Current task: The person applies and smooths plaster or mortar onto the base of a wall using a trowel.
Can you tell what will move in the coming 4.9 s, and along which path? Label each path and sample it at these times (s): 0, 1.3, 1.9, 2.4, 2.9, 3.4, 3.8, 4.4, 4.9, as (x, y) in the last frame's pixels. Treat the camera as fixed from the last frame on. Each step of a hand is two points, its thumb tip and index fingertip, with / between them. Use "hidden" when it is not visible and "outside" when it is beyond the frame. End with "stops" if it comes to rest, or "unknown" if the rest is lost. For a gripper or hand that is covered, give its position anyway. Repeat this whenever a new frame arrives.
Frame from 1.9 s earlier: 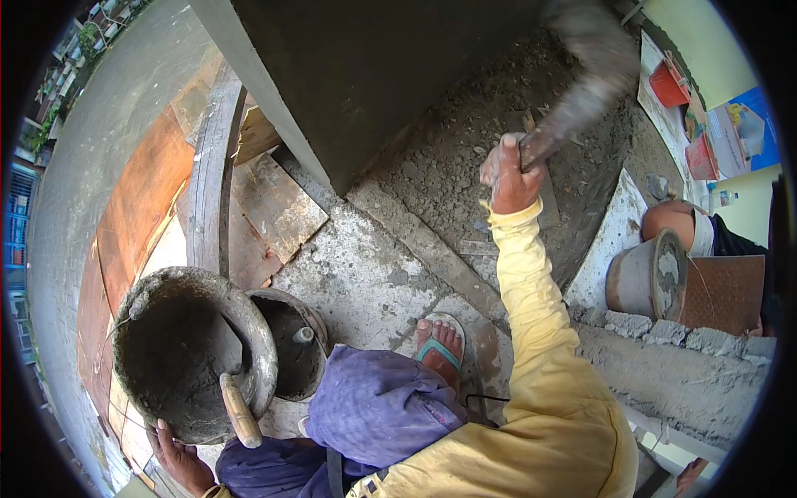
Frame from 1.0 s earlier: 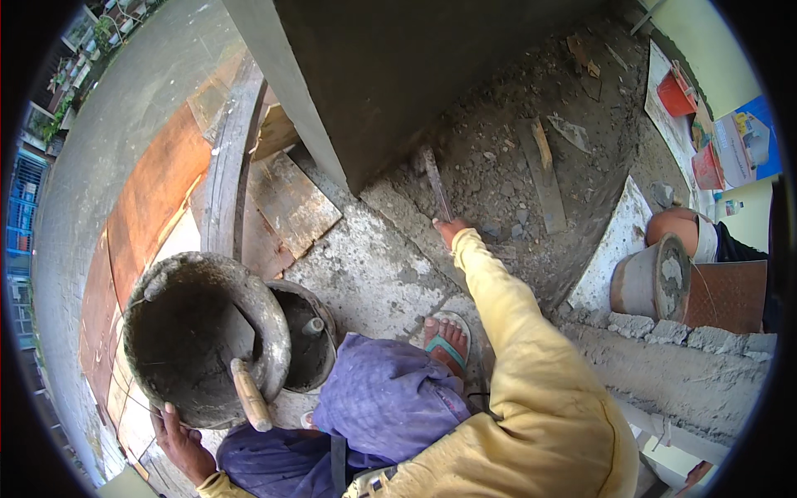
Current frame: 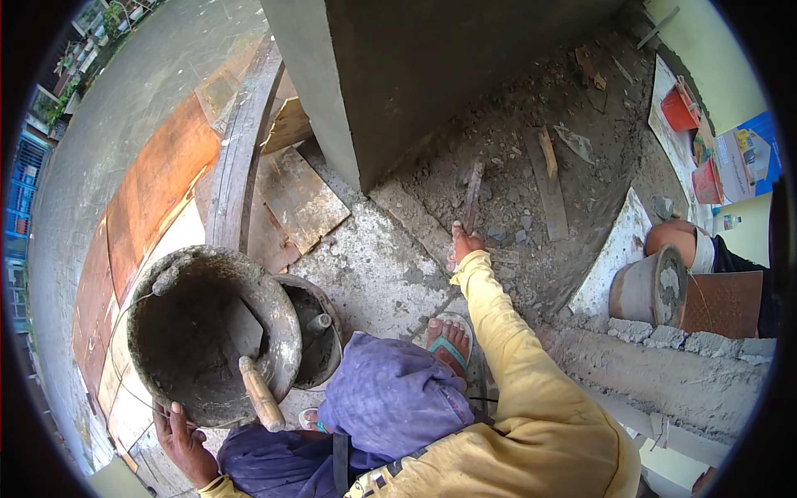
metal masonry hammer: (472, 202) (476, 167) (443, 183) (439, 204) (443, 202) (525, 296) stops
large cement-crusted black bucket: (213, 335) (209, 336) (211, 333) (210, 334) (214, 325) (351, 346) (515, 228) (524, 215) (529, 199)
left hand: (173, 405)/(158, 390) (167, 402)/(157, 389) (163, 395)/(156, 383) (172, 393)/(162, 386) (186, 390)/(179, 386) (268, 417)/(247, 378) (513, 244)/(501, 236) (526, 218)/(512, 211) (498, 290)/(474, 268)
right hand: (455, 222)/(457, 239) (424, 188)/(422, 194) (398, 203)/(397, 209) (402, 224)/(409, 233) (417, 227)/(417, 236) (495, 331)/(491, 338) (462, 404)/(460, 409) (468, 402)/(463, 404) (464, 386)/(457, 391)

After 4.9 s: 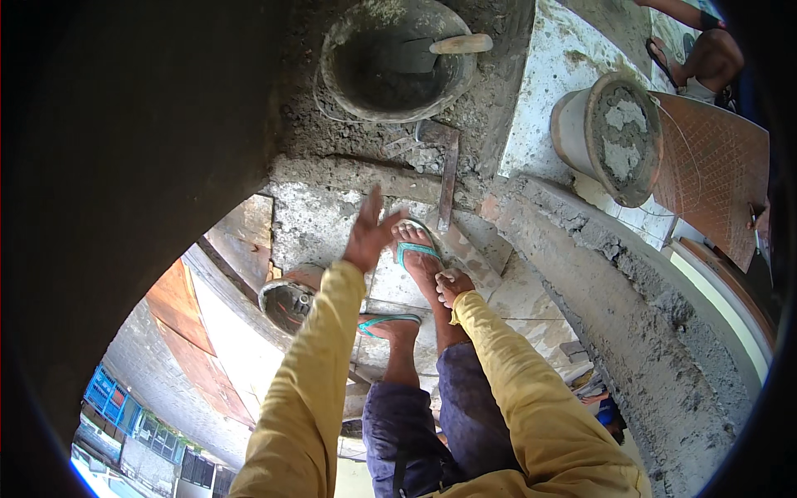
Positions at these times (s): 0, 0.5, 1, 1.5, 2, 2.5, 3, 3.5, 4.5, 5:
wooden-handled trowel: (435, 49) (435, 49) (423, 52) (300, 192) (278, 175) (282, 167) (277, 163) (287, 202) (291, 194) (307, 196)
left hand: (396, 216)/(376, 194) (413, 427)/(388, 407) (417, 421)/(398, 407) (406, 424)/(394, 411) (402, 427)/(392, 416) (401, 425)/(393, 415) (402, 429)/(392, 417) (404, 427)/(396, 416) stops
right hand: (437, 274)/(437, 278) (492, 70)/(509, 45) (438, 54)/(460, 40) (312, 232)/(313, 237) (284, 194)/(289, 208) (285, 188)/(286, 206) (279, 197)/(278, 208) (296, 232)/(293, 250) (297, 220)/(304, 236) (307, 224)/(314, 240)

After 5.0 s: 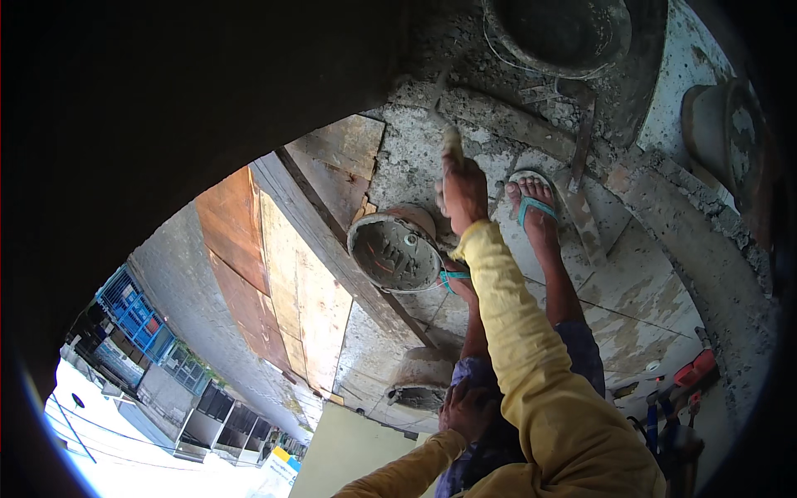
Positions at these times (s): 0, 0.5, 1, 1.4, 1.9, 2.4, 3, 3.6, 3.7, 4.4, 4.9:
wooden-handled trowel: (443, 120) (420, 127) (401, 129) (396, 126) (405, 116) (413, 136) (438, 111) (422, 98) (440, 89) (504, 88) (434, 73)
right hand: (443, 149)/(441, 172) (434, 149)/(436, 170) (420, 144)/(426, 174) (421, 141)/(423, 174) (430, 132)/(435, 162) (438, 160)/(442, 170) (455, 137)/(456, 151) (444, 117)/(453, 133) (451, 111)/(460, 133) (517, 97)/(530, 122) (454, 81)/(464, 99)

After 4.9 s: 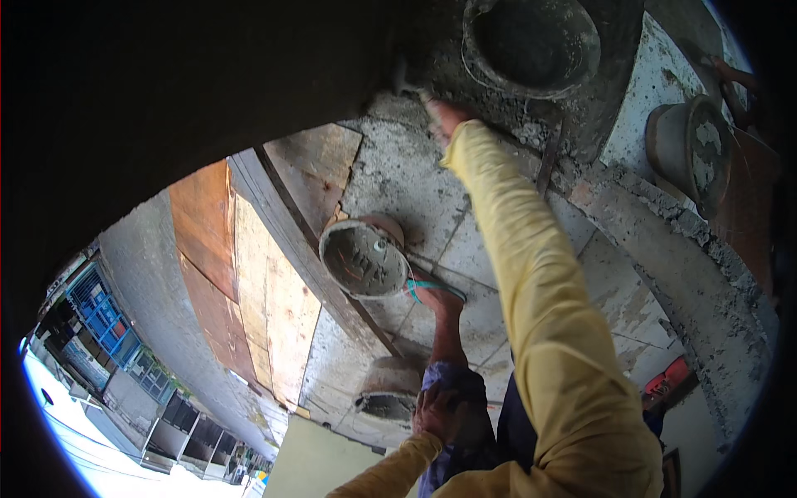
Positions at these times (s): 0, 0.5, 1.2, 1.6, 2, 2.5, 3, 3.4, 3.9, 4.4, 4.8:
wooden-handled trowel: (412, 90) (414, 98) (506, 163) (551, 159) (542, 137) stops
small reddish bucket of wet mortar: (364, 258) (364, 258) (364, 258) (364, 258) (364, 258) (360, 258) (355, 250) (350, 240) (360, 240) (368, 235) (364, 243)
blue-handled trowel: (377, 248) (377, 248) (377, 248) (377, 248) (377, 248) (375, 235) (374, 223) (379, 209) (362, 215) (371, 213) (393, 160)
left hand: (464, 405)/(454, 391) (468, 406)/(456, 391) (469, 403)/(458, 389) (470, 400)/(457, 388) (403, 346)/(407, 345) (368, 283)/(373, 278) (358, 267)/(358, 266) (333, 246)/(337, 242) (327, 238)/(334, 247) (327, 239)/(340, 240) (317, 261)/(331, 247)
right hand: (431, 98)/(439, 115) (429, 119)/(429, 146) (523, 223)/(520, 220) (550, 197)/(572, 192) (500, 220)/(509, 201) (373, 256)/(372, 244) (396, 234)/(390, 221) (401, 212)/(400, 201) (384, 203)/(380, 198) (390, 207)/(382, 200) (415, 166)/(409, 151)

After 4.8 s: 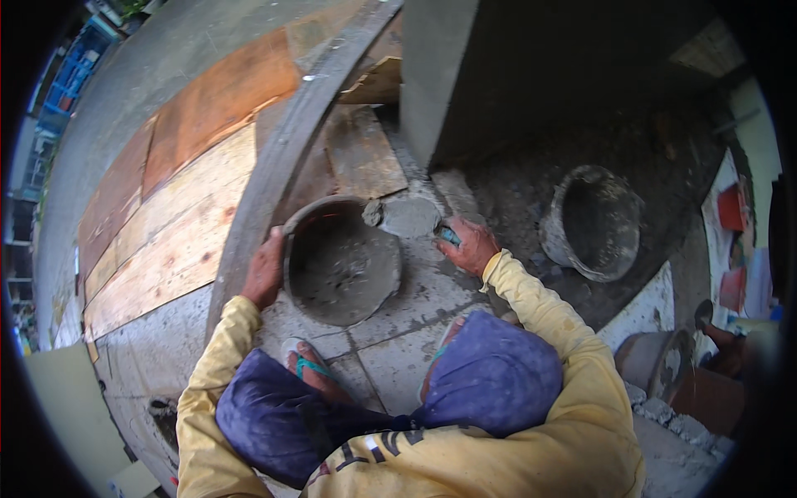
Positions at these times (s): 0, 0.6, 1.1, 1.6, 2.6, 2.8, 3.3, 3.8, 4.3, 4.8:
small reddish bucket of wet mortar: (342, 260) (322, 292) stops
blue-handled trowel: (426, 223) (480, 168) (479, 152) (516, 148) (513, 149) (473, 159) (472, 155) (494, 140) (472, 157) (464, 162)
left hand: (277, 231)/(295, 238) (254, 260)/(277, 273) (253, 266)/(275, 275) stops
right hand: (442, 243)/(447, 228) (494, 192)/(502, 186) (495, 167)/(502, 162) (527, 170)/(533, 161) (526, 167)/(533, 159) (491, 179)/(497, 169) (487, 175)/(494, 164) (510, 157)/(517, 146) (491, 180)/(496, 168) (481, 183)/(486, 172)

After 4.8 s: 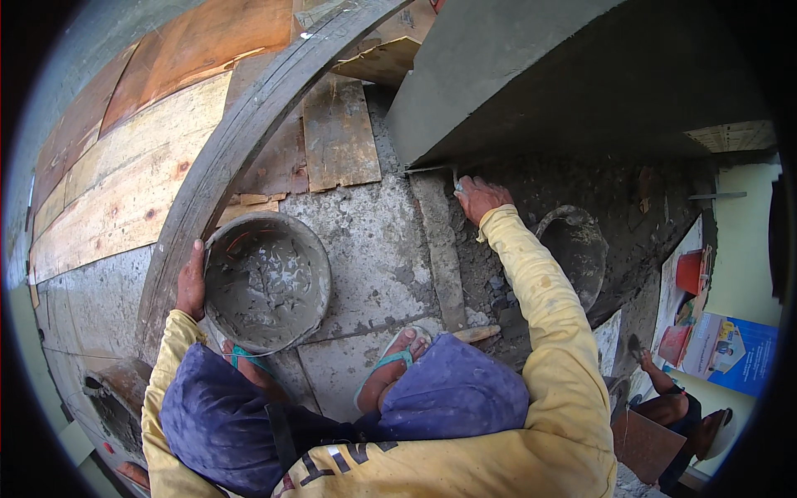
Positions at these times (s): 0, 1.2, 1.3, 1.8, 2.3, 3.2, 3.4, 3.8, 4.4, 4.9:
small reddish bucket of wet mortar: (265, 281) (279, 280) (284, 281) (297, 282) (307, 278) (265, 271) stops
blue-handled trowel: (447, 168) (498, 176) (447, 212) (317, 261) (297, 281) (437, 214) (431, 189) (417, 168) (398, 167) (430, 164)
left hand: (196, 242)/(217, 251) (212, 228)/(232, 241) (224, 222)/(246, 238) (246, 220)/(266, 241) (248, 221)/(272, 246) (195, 249)/(205, 262) (184, 253)/(197, 268) (174, 309)/(193, 276) (218, 337)/(230, 286) (229, 337)/(239, 294)
right hand: (460, 195)/(468, 184) (508, 217)/(516, 200) (473, 245)/(479, 226) (352, 274)/(352, 262) (326, 289)/(325, 277) (434, 255)/(441, 248) (412, 215)/(416, 217) (407, 186)/(407, 188) (381, 191)/(384, 195) (420, 183)/(413, 183)

